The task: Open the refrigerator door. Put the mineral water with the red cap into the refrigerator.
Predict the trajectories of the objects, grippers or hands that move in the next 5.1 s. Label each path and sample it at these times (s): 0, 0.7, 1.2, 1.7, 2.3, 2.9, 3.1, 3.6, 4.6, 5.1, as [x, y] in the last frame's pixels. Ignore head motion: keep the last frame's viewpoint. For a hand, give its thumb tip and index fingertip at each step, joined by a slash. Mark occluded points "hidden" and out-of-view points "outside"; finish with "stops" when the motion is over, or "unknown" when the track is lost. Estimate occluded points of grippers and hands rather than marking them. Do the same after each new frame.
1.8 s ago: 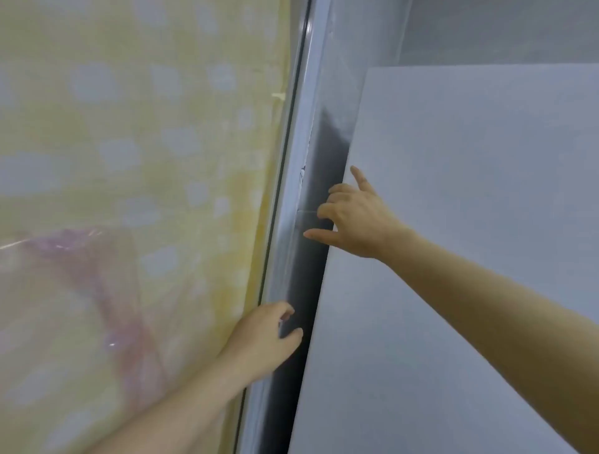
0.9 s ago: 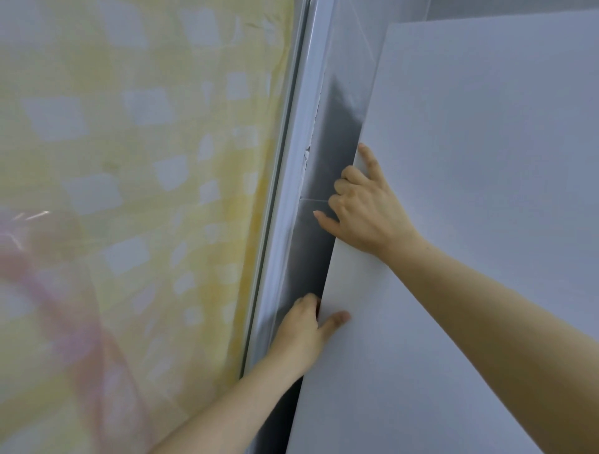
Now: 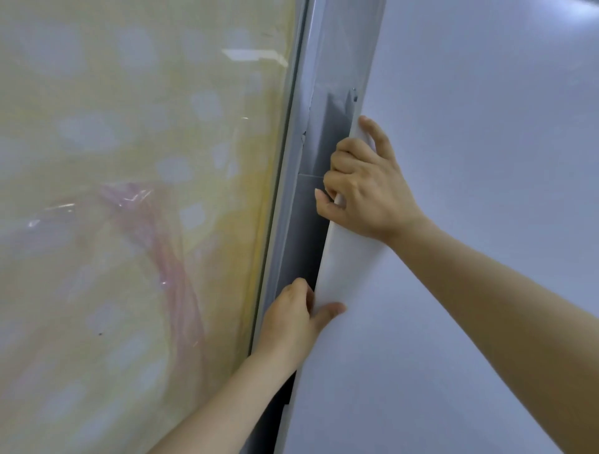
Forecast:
left hand: [344, 298]/[314, 304] outside unknown
right hand: [322, 177]/[344, 189] outside unknown

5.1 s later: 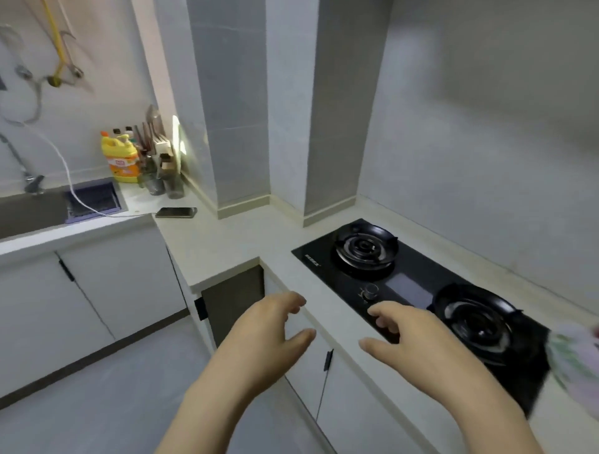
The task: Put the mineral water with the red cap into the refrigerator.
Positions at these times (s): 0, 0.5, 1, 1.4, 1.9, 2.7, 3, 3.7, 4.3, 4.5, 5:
left hand: [318, 319]/[313, 286] [442, 398]/[452, 363] outside outside outside outside outside outside outside outside unknown
right hand: [359, 335]/[364, 299] outside/[505, 428] outside unknown

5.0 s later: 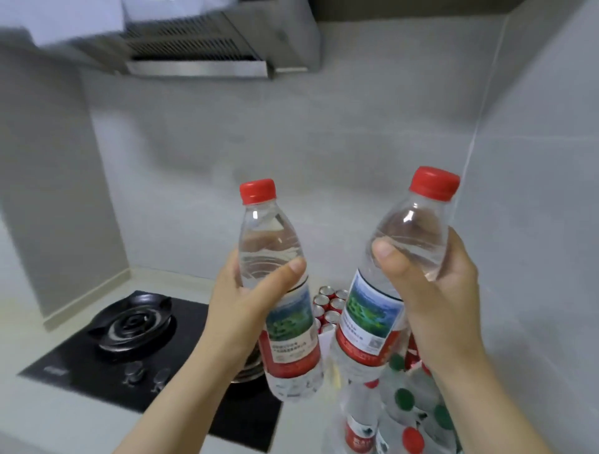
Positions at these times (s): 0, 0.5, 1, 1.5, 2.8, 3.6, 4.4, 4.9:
red-capped water bottle: [279, 300] [54, 232] outside hidden hidden hidden hidden hidden
red-capped water bottle: [391, 281] [151, 192] outside outside hidden hidden hidden hidden
left hand: [302, 274]/[293, 248] [40, 174]/[64, 155] outside unknown
right hand: [378, 247]/[394, 224] [118, 141]/[139, 125] outside outside unknown

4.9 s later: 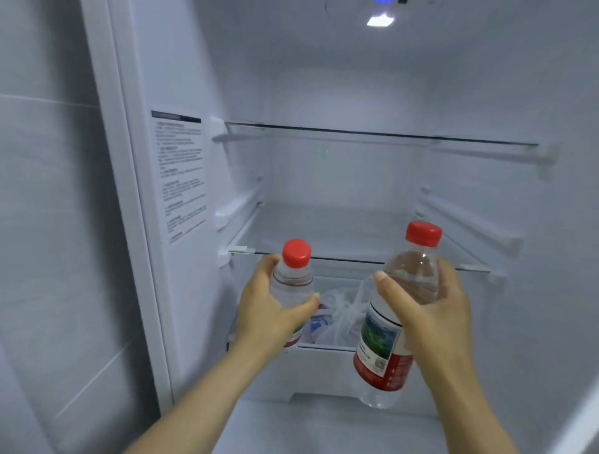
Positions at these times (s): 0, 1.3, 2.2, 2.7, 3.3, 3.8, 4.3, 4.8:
red-capped water bottle: [291, 298] [277, 310] [281, 300] [278, 297] [276, 297] [276, 298] [283, 299] [279, 281]
red-capped water bottle: [395, 318] [392, 341] [378, 307] [346, 294] [342, 307] [336, 313] [329, 303] [309, 284]
left hand: [318, 298]/[297, 270] [291, 323]/[266, 287] [281, 329]/[262, 296] [274, 327]/[255, 293] [276, 325]/[254, 292] [277, 327]/[256, 293] [282, 339]/[271, 297] [283, 310]/[262, 282]
right hand: [376, 275]/[395, 264] [370, 300]/[390, 283] [350, 292]/[373, 266] [316, 296]/[343, 261] [324, 332]/[341, 294] [314, 367]/[332, 301] [315, 356]/[328, 297] [299, 328]/[306, 284]

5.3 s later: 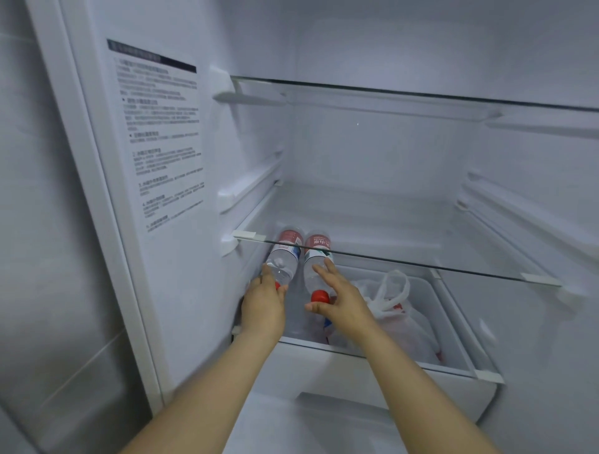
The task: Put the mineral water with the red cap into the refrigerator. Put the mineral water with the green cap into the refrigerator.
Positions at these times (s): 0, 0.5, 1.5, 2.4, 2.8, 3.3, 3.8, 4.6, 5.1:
red-capped water bottle: [284, 256] [279, 258] [256, 269] hidden hidden hidden hidden hidden hidden
red-capped water bottle: [317, 262] [315, 264] [293, 275] hidden hidden hidden hidden hidden hidden
left hand: [279, 283]/[262, 261] [267, 287]/[265, 266] [307, 347]/[316, 312] unknown
right hand: [304, 306]/[313, 262] [312, 304]/[310, 263] [376, 366]/[383, 324] unknown

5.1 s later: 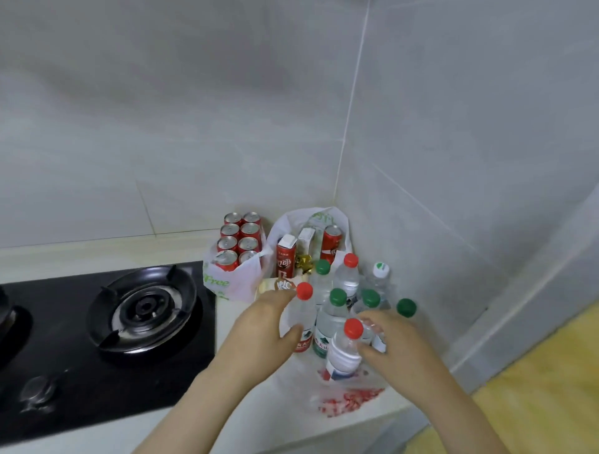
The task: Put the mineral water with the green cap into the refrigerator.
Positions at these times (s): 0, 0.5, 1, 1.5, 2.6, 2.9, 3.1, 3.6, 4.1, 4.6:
red-capped water bottle: [301, 318] [305, 307] [302, 317] [295, 319] [212, 263] outside hidden hidden hidden hidden
red-capped water bottle: [344, 353] [340, 348] [341, 347] [346, 336] [293, 220] [138, 292] hidden hidden hidden hidden
left hand: [304, 320]/[301, 281] [318, 309]/[308, 272] [314, 325]/[305, 297] [307, 326]/[301, 297] [245, 261]/[218, 228] [46, 415]/outside unknown
right hand: [352, 344]/[352, 313] [336, 340]/[341, 324] [332, 353]/[339, 335] [335, 336]/[346, 327] [274, 238]/[280, 188] [107, 330]/[112, 230] unknown

